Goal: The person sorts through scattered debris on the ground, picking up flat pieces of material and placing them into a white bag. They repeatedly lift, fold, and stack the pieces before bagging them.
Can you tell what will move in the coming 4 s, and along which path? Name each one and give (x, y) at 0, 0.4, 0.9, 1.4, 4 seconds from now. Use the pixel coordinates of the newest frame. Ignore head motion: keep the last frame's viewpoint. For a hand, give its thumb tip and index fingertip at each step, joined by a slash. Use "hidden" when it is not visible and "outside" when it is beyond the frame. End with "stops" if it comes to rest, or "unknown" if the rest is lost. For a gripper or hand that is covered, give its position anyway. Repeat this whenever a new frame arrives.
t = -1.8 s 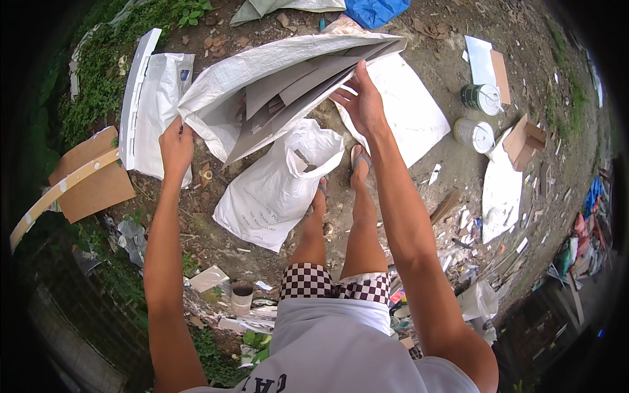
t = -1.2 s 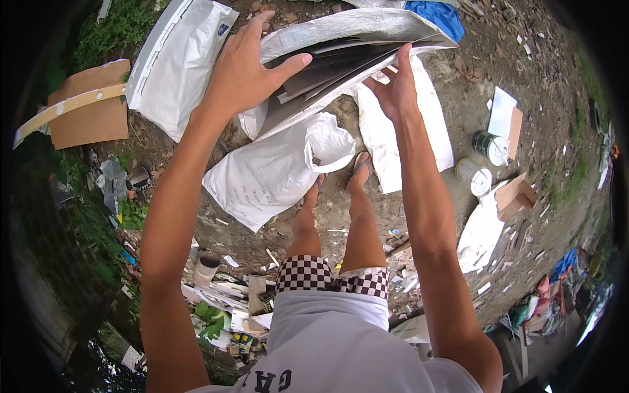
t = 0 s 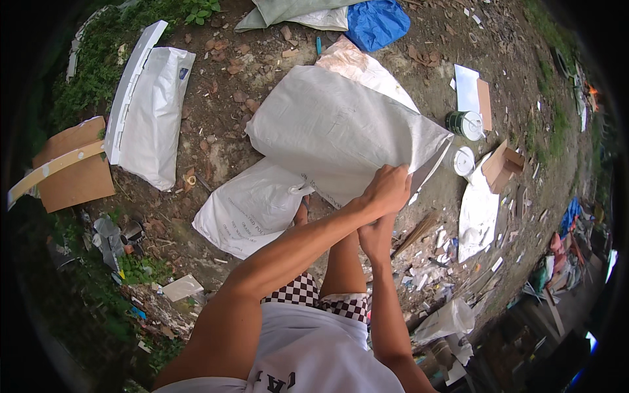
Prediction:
large white woven sack: (339, 133) (342, 141) (347, 142) (366, 155) (414, 69)
left hand: (411, 175)/(401, 179) (271, 136)/(264, 140) (289, 99)/(278, 105) (322, 111)/(321, 114) unknown
right hand: (363, 208)/(383, 195) (414, 245)/(421, 247) (344, 332)/(343, 334) (351, 329)/(347, 329) (313, 348)/(312, 344)

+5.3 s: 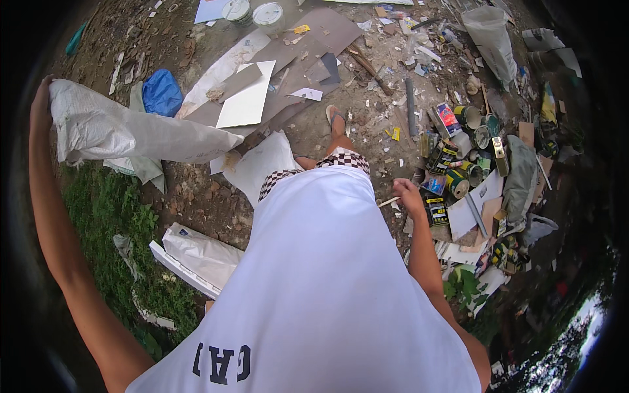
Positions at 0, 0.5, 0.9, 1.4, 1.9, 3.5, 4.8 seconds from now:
large white woven sack: (133, 130) (143, 149) (151, 164) (154, 200) (168, 217) (162, 214) (162, 214)
right hand: (396, 184)/(394, 183) (396, 186)/(395, 184) (416, 178)/(416, 177) (420, 165)/(420, 165) (426, 144)/(426, 143) (401, 164)/(403, 166) (316, 63)/(315, 64)

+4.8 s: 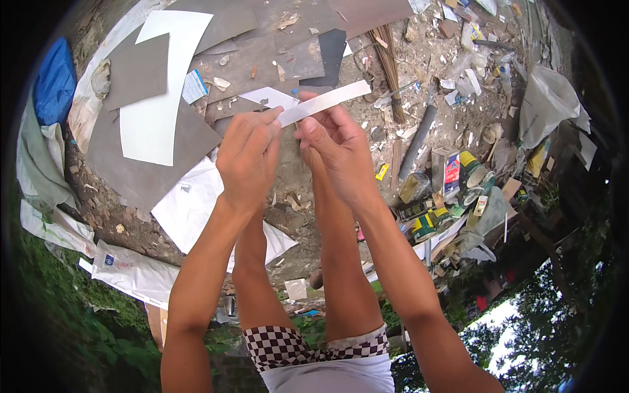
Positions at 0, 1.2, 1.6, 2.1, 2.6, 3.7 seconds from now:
small white sack with black print: (201, 211) (201, 211) (201, 211) (201, 211) (208, 220) (209, 253)
white rectangular sheet: (162, 98) (170, 97) (147, 119) (232, 157) outside outside
left hand: (280, 125)/(277, 119) (161, 137)/(168, 149) (157, 153)/(159, 154) (200, 232)/(203, 216) (201, 167)/(197, 178) (229, 302)/(244, 292)
right hand: (307, 116)/(301, 102) (417, 172)/(406, 165) (328, 179)/(332, 173) (435, 5)/(343, 31) (551, 97)/(538, 39) unknown

